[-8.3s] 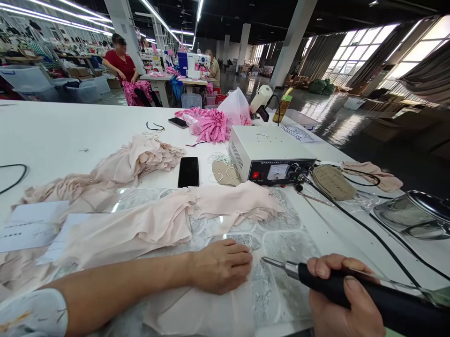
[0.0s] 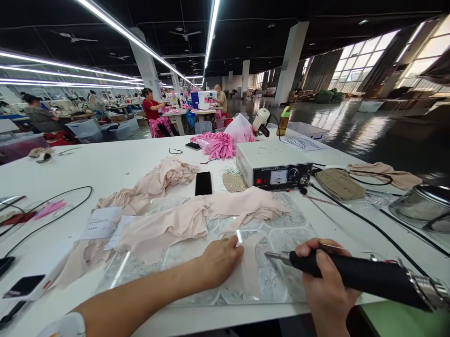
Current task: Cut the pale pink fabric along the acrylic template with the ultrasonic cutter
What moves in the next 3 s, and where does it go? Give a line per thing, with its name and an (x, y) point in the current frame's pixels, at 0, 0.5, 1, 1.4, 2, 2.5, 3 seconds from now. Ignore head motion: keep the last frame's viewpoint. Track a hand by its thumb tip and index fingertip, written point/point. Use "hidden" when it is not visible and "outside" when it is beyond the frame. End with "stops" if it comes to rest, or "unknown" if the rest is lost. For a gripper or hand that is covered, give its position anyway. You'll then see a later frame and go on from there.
black handheld ultrasonic cutter: (359, 274) outside outside outside outside stops
single pale pink fabric piece: (236, 269) (238, 272) (230, 271) (225, 271) (231, 265) (235, 263) (236, 262)
left hand: (235, 255)/(237, 255) (254, 268)/(262, 261) (258, 276)/(258, 274) (259, 273)/(258, 273) (257, 287)/(260, 291) (258, 285)/(258, 286) (258, 284)/(262, 286)
right hand: (317, 251)/(328, 253) (374, 310)/(373, 306) (368, 312)/(365, 308) (364, 311)/(367, 312) (361, 317)/(363, 312) (362, 318)/(360, 311) (361, 318)/(356, 306)

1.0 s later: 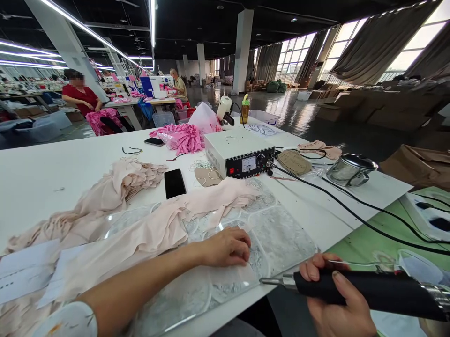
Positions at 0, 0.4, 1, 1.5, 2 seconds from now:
single pale pink fabric piece: (218, 271) (213, 273) (218, 265) (222, 262) (223, 261)
left hand: (245, 265)/(245, 264) (246, 262)/(245, 262) (246, 277)/(250, 279) (247, 276)/(246, 276) (247, 275)/(250, 275)

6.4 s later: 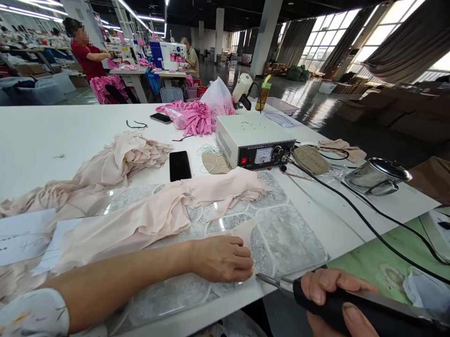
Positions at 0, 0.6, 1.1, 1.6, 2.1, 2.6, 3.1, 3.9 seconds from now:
black handheld ultrasonic cutter: (350, 310) (409, 330) (415, 332) (393, 322) (379, 317) (370, 303) (372, 309) (392, 318)
single pale pink fabric piece: (226, 253) (234, 249) (236, 248) (232, 250) (230, 251) (230, 252) (231, 251) (236, 248)
left hand: (246, 274)/(244, 275) (250, 267)/(252, 265) (245, 263)/(253, 262) (245, 265)/(253, 263) (243, 269)/(253, 267) (244, 269)/(253, 266) (245, 270)/(253, 266) (244, 262)/(251, 259)
right hand: (351, 297)/(342, 293) (351, 290)/(343, 286) (348, 288)/(343, 287) (345, 287)/(340, 286) (342, 286)/(337, 285) (338, 276)/(332, 273) (338, 282)/(336, 281) (337, 281)/(333, 280)

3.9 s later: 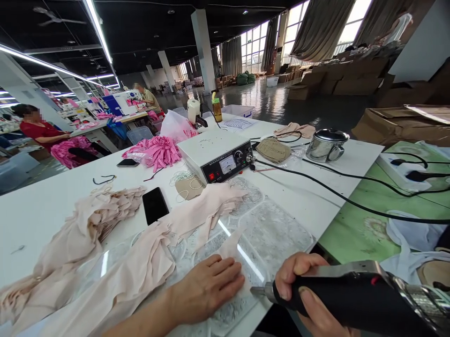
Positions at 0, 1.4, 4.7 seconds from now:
black handheld ultrasonic cutter: (348, 296) (323, 274) (293, 266)
single pale pink fabric piece: (224, 276) (223, 278) (226, 299)
left hand: (233, 289)/(243, 280) (234, 291)/(243, 282) (239, 317)/(243, 283)
right hand: (300, 276)/(299, 277) (281, 258)/(285, 261) (275, 258)/(277, 255)

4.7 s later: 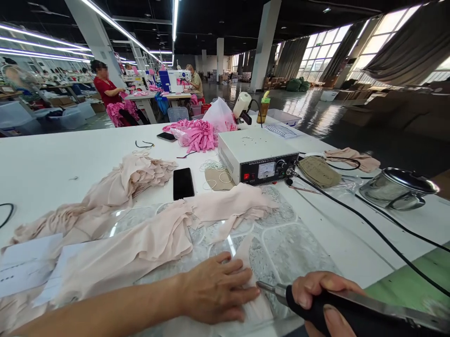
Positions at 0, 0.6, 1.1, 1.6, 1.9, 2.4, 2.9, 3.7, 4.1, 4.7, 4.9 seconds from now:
black handheld ultrasonic cutter: (352, 314) (378, 324) (364, 308) (358, 315) (364, 326) (362, 332) (355, 318) (338, 290) (341, 289) (326, 275) (325, 265)
single pale pink fabric piece: (236, 300) (237, 298) (234, 297) (231, 298) (231, 298) (230, 300) (230, 304) stops
left hand: (247, 324)/(258, 293) (248, 322)/(257, 291) (248, 323)/(256, 292) (247, 327)/(254, 293) (241, 291)/(248, 280) (239, 293)/(244, 284) (238, 301)/(246, 288) (240, 299)/(243, 288) (235, 301)/(242, 285) stops
right hand: (324, 293)/(327, 290) (318, 286)/(324, 292) (316, 277)/(320, 279) (317, 285)/(322, 288) (318, 295)/(322, 296) (327, 308)/(329, 303) (325, 291)/(330, 288) (309, 269)/(311, 268) (311, 268)/(313, 267) (312, 261)/(315, 258) (304, 251)/(310, 248)

